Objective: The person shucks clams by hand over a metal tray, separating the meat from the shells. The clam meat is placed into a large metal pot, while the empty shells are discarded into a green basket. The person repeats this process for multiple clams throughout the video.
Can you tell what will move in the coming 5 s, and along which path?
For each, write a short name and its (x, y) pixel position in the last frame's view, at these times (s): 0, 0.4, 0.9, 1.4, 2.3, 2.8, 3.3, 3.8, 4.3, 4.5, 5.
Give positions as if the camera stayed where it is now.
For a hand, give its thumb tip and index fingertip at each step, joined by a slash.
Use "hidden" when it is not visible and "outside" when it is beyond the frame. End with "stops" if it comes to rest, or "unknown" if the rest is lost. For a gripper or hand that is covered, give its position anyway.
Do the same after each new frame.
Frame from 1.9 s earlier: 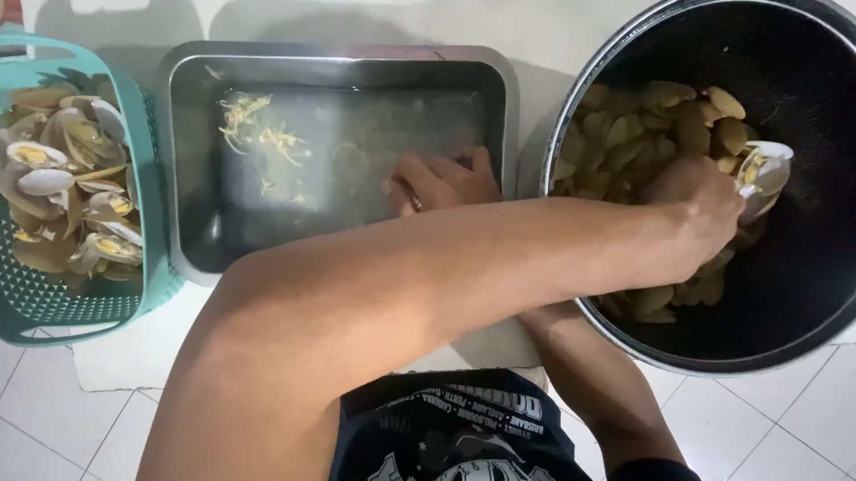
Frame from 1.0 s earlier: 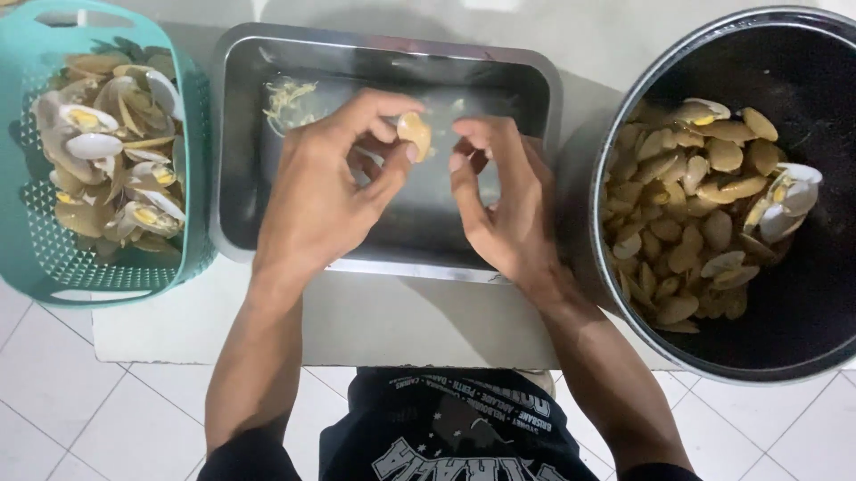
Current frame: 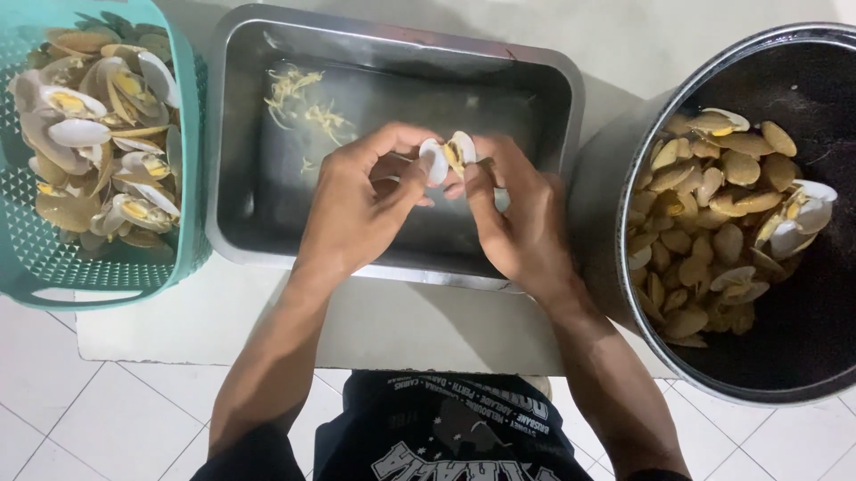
small tan clam with white interior: (447, 156) (404, 152) (403, 175) (440, 166) (459, 161) (465, 169) (470, 165) stops
left hand: (430, 164)/(441, 152) (399, 145)/(408, 143) (394, 166)/(399, 161) (441, 176)/(435, 159) (453, 165)/(454, 155) (467, 175)/(469, 164) (464, 170)/(470, 161) (464, 174)/(467, 162) (465, 172)/(468, 160) (467, 173)/(470, 162) (460, 164)/(463, 156)
right hand: (473, 167)/(456, 151) (460, 175)/(458, 137) (458, 178)/(447, 153) (453, 178)/(460, 174) (470, 164)/(470, 152) (480, 153)/(475, 163) (486, 168)/(473, 160) (491, 155)/(476, 162) (488, 165)/(479, 167) (493, 155)/(476, 164) (486, 174)/(473, 151)

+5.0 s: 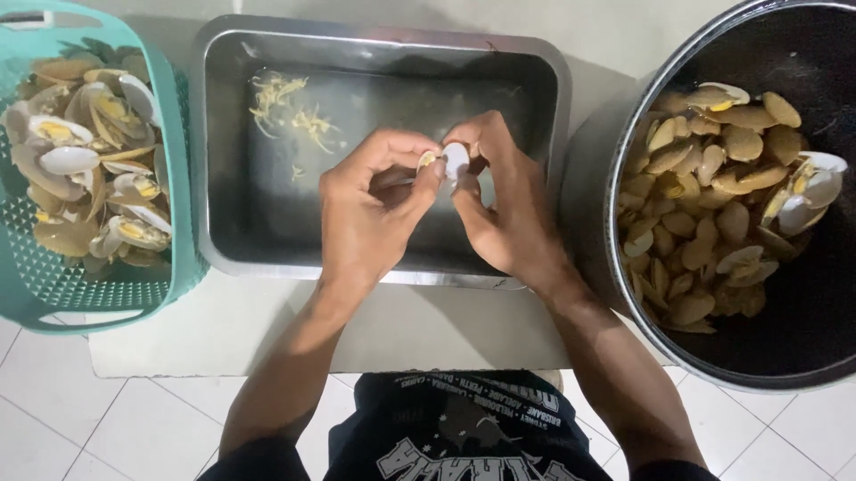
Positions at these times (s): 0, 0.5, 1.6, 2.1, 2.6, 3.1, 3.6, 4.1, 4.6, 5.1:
right hand: (464, 172)/(447, 150) (451, 176)/(445, 154) (448, 168)/(445, 146) (460, 151)/(450, 149) (451, 170)/(450, 152) (454, 157)/(451, 158) (462, 155)/(458, 161) (459, 161)/(453, 163) (458, 154)/(455, 160) (460, 164)/(452, 156)

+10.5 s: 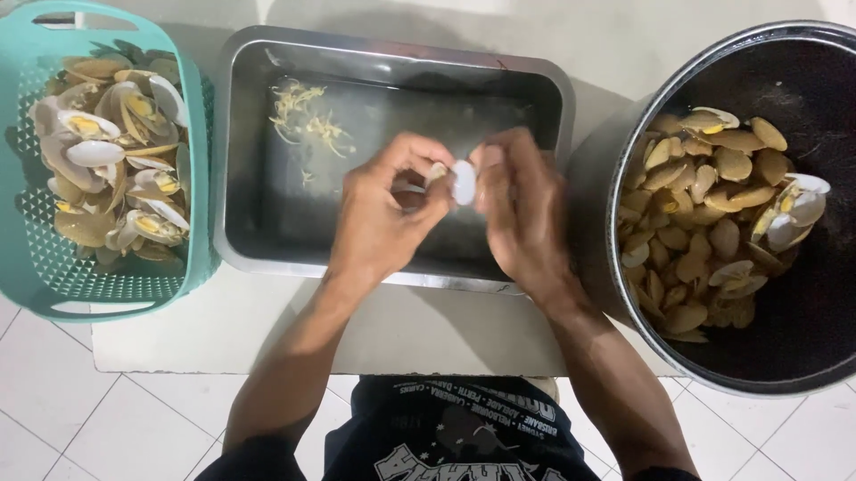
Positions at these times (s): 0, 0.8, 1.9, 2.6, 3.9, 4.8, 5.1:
small tan clam with white interior: (453, 179) (449, 170) (451, 161) (458, 173) (461, 173) (450, 166) (454, 179)
left hand: (445, 182)/(447, 161) (438, 167)/(437, 162) (456, 172)/(455, 155) (460, 182)/(459, 169) (460, 178)/(461, 168) (448, 173)/(449, 163) (456, 183)/(461, 175)
right hand: (492, 153)/(473, 171) (461, 168)/(455, 174) (471, 166)/(475, 161) (484, 157)/(475, 161) (484, 175)/(475, 165) (477, 162)/(468, 158) (478, 159)/(470, 166)

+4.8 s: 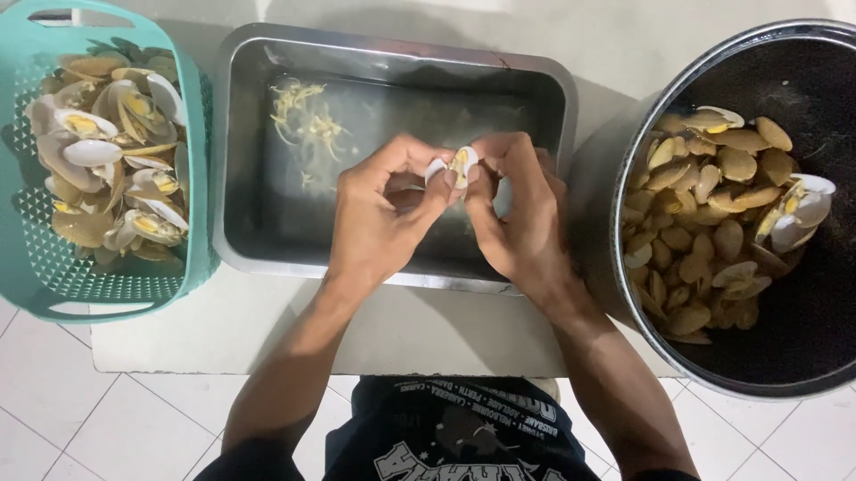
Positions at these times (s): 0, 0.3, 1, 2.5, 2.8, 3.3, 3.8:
small tan clam with white interior: (452, 167) (455, 181) (427, 171) (456, 170) (451, 173) (437, 165) (433, 174)
left hand: (450, 174)/(451, 163) (457, 184)/(462, 176) (415, 173)/(413, 173) (455, 180)/(458, 162) (453, 179)/(457, 164) (437, 167)/(440, 153) (425, 178)/(425, 165)
right hand: (479, 164)/(470, 159) (481, 160)/(472, 168) (473, 157)/(479, 176) (479, 163)/(475, 164) (481, 160)/(475, 164) (502, 177)/(481, 154) (468, 167)/(465, 168)

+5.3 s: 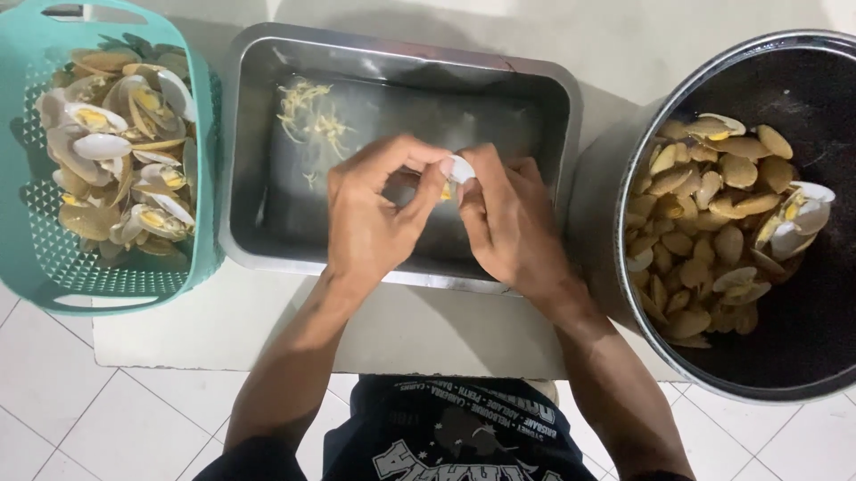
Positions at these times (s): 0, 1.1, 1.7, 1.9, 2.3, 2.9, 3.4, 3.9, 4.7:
small tan clam with white interior: (453, 175) (463, 181) (463, 182) (462, 181) (460, 181) (458, 172) (467, 165) stops
left hand: (448, 163)/(451, 158) (454, 168)/(461, 165) (453, 170)/(461, 169) (452, 169)/(455, 167) (453, 169)/(452, 165) (448, 168)/(436, 157) (463, 173)/(465, 163) stops
right hand: (468, 185)/(456, 179) (478, 190)/(464, 178) (480, 191)/(463, 183) (478, 191)/(462, 183) (472, 170)/(468, 175) (490, 164)/(483, 138) (481, 167)/(477, 156) (481, 168)/(474, 154) (492, 165)/(476, 161)

